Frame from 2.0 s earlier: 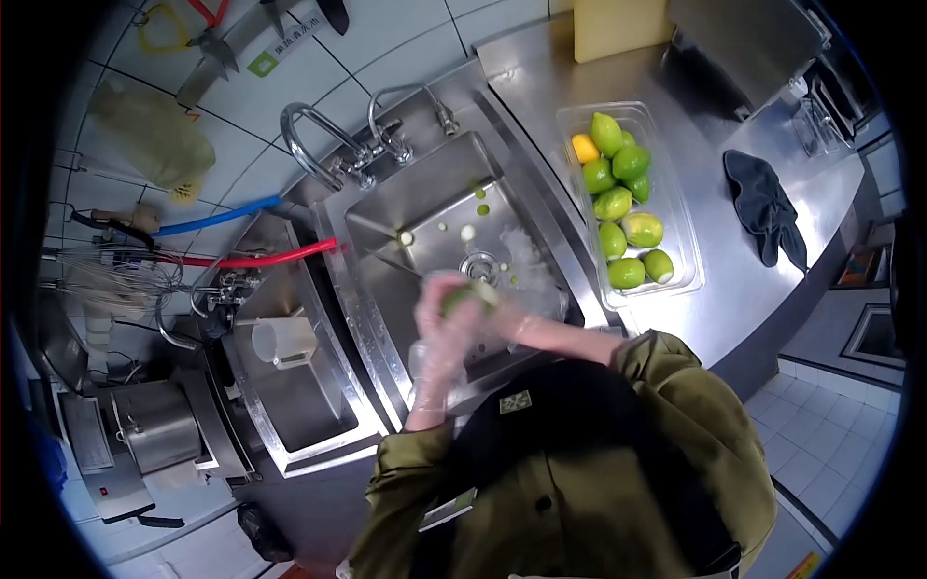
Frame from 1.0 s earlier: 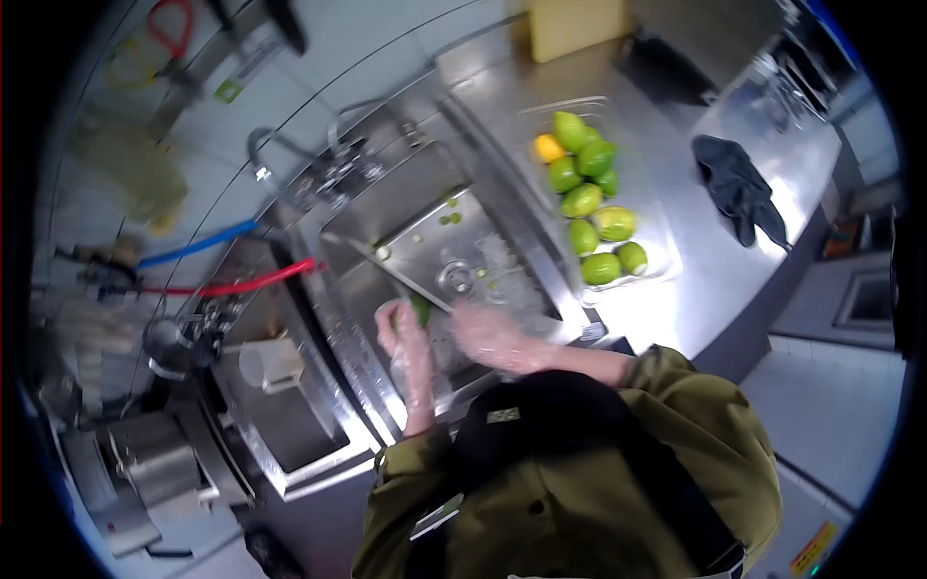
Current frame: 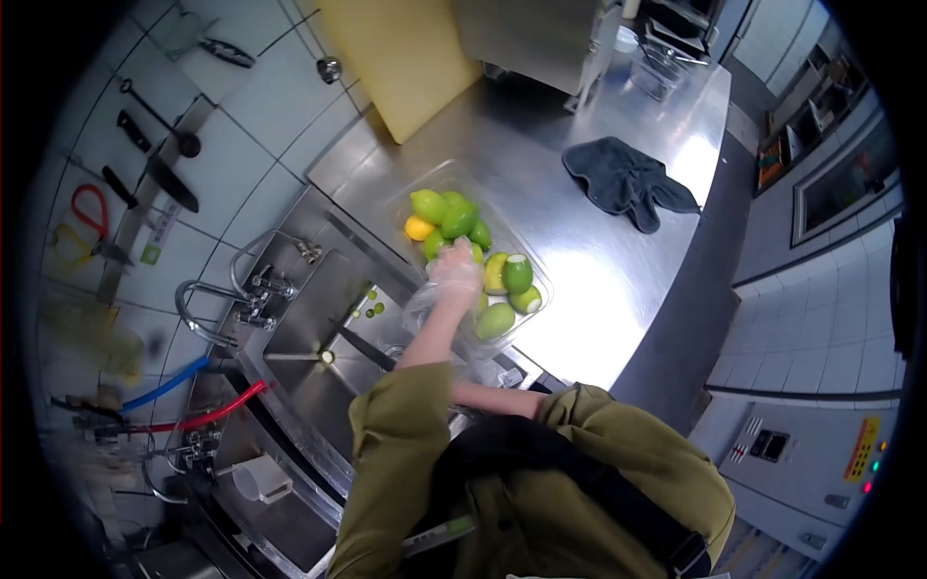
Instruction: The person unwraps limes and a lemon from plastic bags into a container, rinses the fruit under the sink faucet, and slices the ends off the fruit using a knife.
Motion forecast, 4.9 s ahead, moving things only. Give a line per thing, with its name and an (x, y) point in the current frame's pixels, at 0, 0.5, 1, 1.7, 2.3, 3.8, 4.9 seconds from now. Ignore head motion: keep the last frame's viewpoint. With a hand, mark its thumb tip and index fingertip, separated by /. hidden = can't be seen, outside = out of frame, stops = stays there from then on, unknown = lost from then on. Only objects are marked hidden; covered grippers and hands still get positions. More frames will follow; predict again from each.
long kitchen knife: (369, 350) (324, 361) (312, 383) (329, 399) (320, 400) (295, 380) (309, 384)
yellow-green lime: (466, 256) (321, 398) (341, 411) (337, 408) (329, 419) (487, 296) (487, 296)
green lime: (459, 219) (459, 219) (459, 219) (459, 219) (459, 219) (304, 394) (337, 395)
left hand: (477, 264)/(464, 246) (338, 405)/(318, 390) (361, 422)/(331, 400) (312, 410)/(325, 406) (316, 417)/(318, 415) (317, 400)/(298, 389) (318, 396)/(322, 394)
right hand: (403, 386)/(402, 378) (388, 401)/(397, 385) (371, 407)/(376, 401) (377, 420)/(383, 408) (366, 422)/(371, 416) (364, 408)/(371, 394) (369, 407)/(374, 397)

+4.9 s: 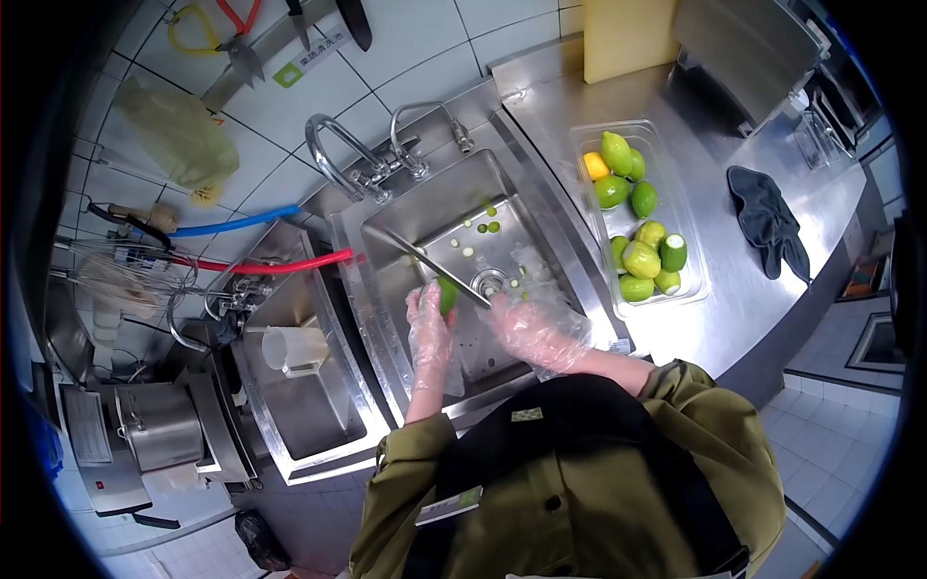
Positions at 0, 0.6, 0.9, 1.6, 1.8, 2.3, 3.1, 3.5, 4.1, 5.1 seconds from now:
long kitchen knife: (439, 269) (432, 253) hidden hidden hidden (450, 246) (437, 252) (447, 283) hidden (450, 237)
green lime: (445, 294) (504, 256) (643, 227) (625, 218) stops
green lime: (611, 190) (611, 190) (620, 184) (645, 168) (516, 219) (437, 274) (440, 306) (445, 304) (644, 189) (645, 224)
light green lime: (616, 152) (616, 152) (616, 152) (616, 152) (616, 152) (616, 152) (616, 152) (616, 152) hidden (432, 268)
left hand: (432, 287)/(432, 286) (532, 258)/(513, 238) (647, 202)/(633, 196) (649, 191)/(626, 161) (529, 229)/(508, 203) (459, 279)/(429, 264) (423, 296)/(428, 293) (430, 296)/(430, 300) (644, 201)/(632, 190) (456, 285)/(425, 258)
right hand: (498, 318)/(506, 309) (487, 324)/(489, 323) (512, 326)/(515, 327) (531, 306)/(538, 307) (532, 299)/(542, 296) (509, 320)/(518, 304) (487, 314)/(498, 307) (502, 332)/(505, 325) (505, 329)/(508, 330) (507, 307)/(519, 297)

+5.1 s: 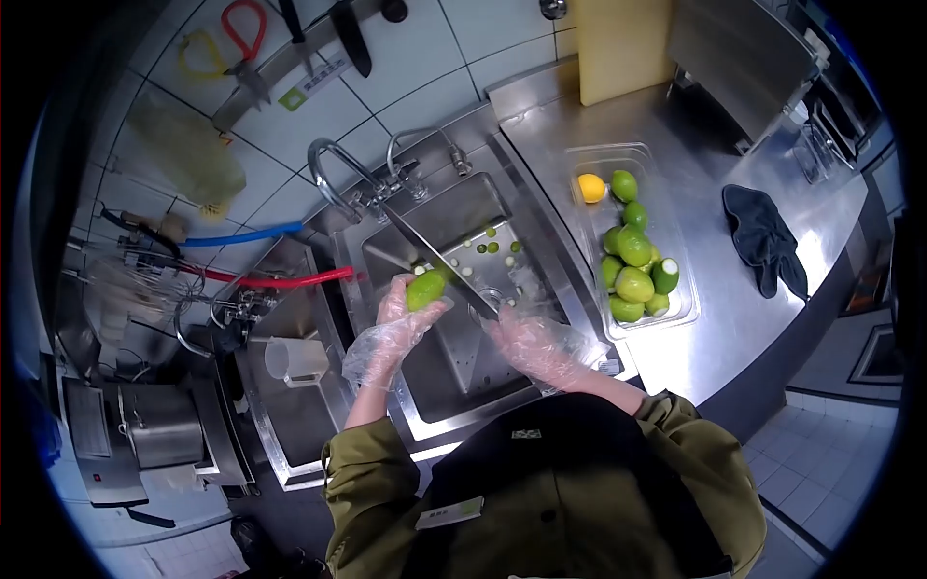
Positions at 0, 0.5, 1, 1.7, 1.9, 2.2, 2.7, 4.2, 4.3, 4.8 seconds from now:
long kitchen knife: (440, 261) (435, 271) (424, 276) (424, 280) (430, 291) hidden hidden (455, 258) (440, 258) (433, 265)
light green lime: (424, 289) (431, 293) (428, 305) (427, 317) (433, 314) (478, 328) (650, 230) stops
green lime: (624, 185) (624, 185) (624, 185) (624, 185) (624, 185) (624, 185) (626, 189) (454, 290) (474, 308) (428, 311)
left hand: (446, 306)/(418, 279) (445, 311)/(419, 285) (449, 318)/(424, 293) (413, 314)/(414, 310) (421, 312)/(422, 309) (474, 326)/(466, 310) (624, 193)/(639, 185) (472, 301)/(449, 277) (485, 313)/(464, 283) (414, 291)/(415, 293)
right hand: (493, 329)/(505, 318) (492, 335)/(504, 326) (480, 335)/(490, 327) (480, 333)/(492, 325) (482, 336)/(494, 332) (474, 351)/(474, 349) (510, 341)/(513, 343) (493, 320)/(504, 316) (487, 314)/(495, 311) (478, 320)/(490, 316)

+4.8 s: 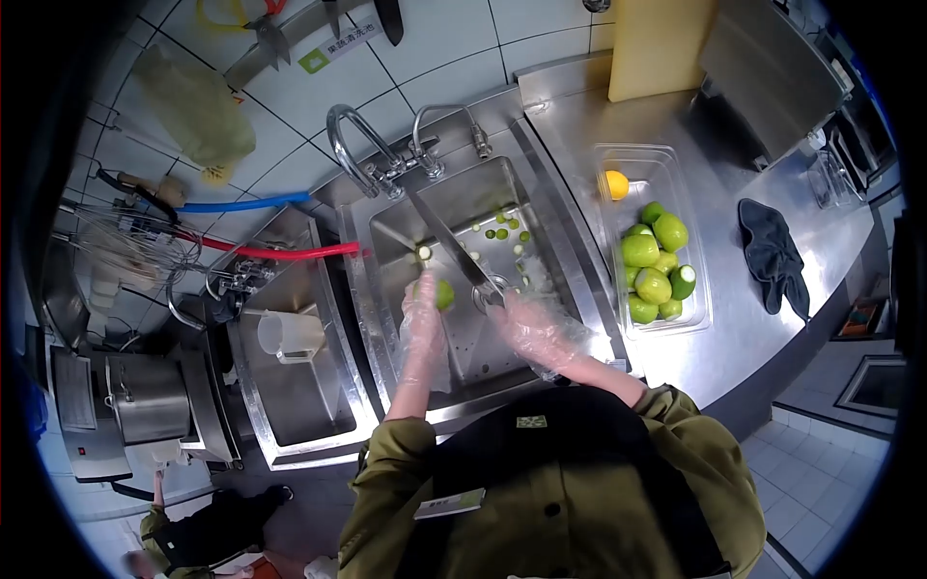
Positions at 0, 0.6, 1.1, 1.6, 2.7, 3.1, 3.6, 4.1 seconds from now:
long kitchen knife: (453, 248) (445, 273) hidden hidden (471, 240) (462, 245) (463, 255) (468, 274)
green lime: (440, 295) (441, 292) (637, 208) hidden (660, 219) stops
small dark green lime: (652, 213) (652, 213) (652, 213) hidden (460, 270) (456, 275) (441, 289) (449, 284)
left hand: (429, 273)/(429, 276) (433, 281)/(427, 284) (647, 222)/(635, 191) (679, 218)/(663, 209) (488, 271)/(475, 262) (453, 283)/(442, 263) (425, 277)/(438, 281) (439, 276)/(437, 279)
right hand: (497, 309)/(508, 306) (498, 333)/(505, 319) (524, 332)/(526, 338) (538, 328)/(538, 325) (503, 306)/(511, 305) (491, 314)/(506, 306) (502, 324)/(517, 313) (515, 336)/(520, 332)

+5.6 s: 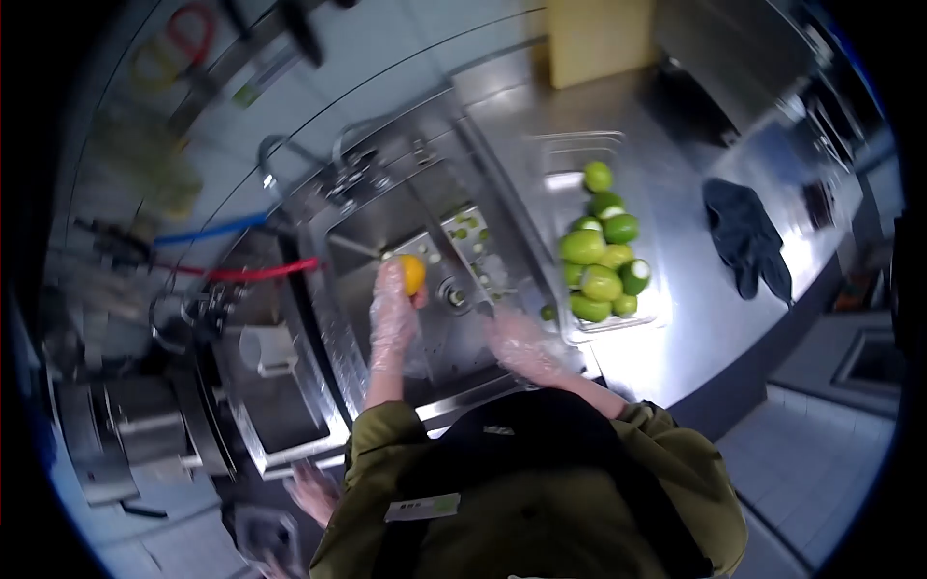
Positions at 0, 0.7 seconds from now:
long kitchen knife: (452, 249) (421, 284)
yellow lemon: (408, 274) (417, 304)
left hand: (389, 265)/(407, 262) (424, 294)/(414, 293)
right hand: (481, 327)/(488, 317) (458, 324)/(461, 312)

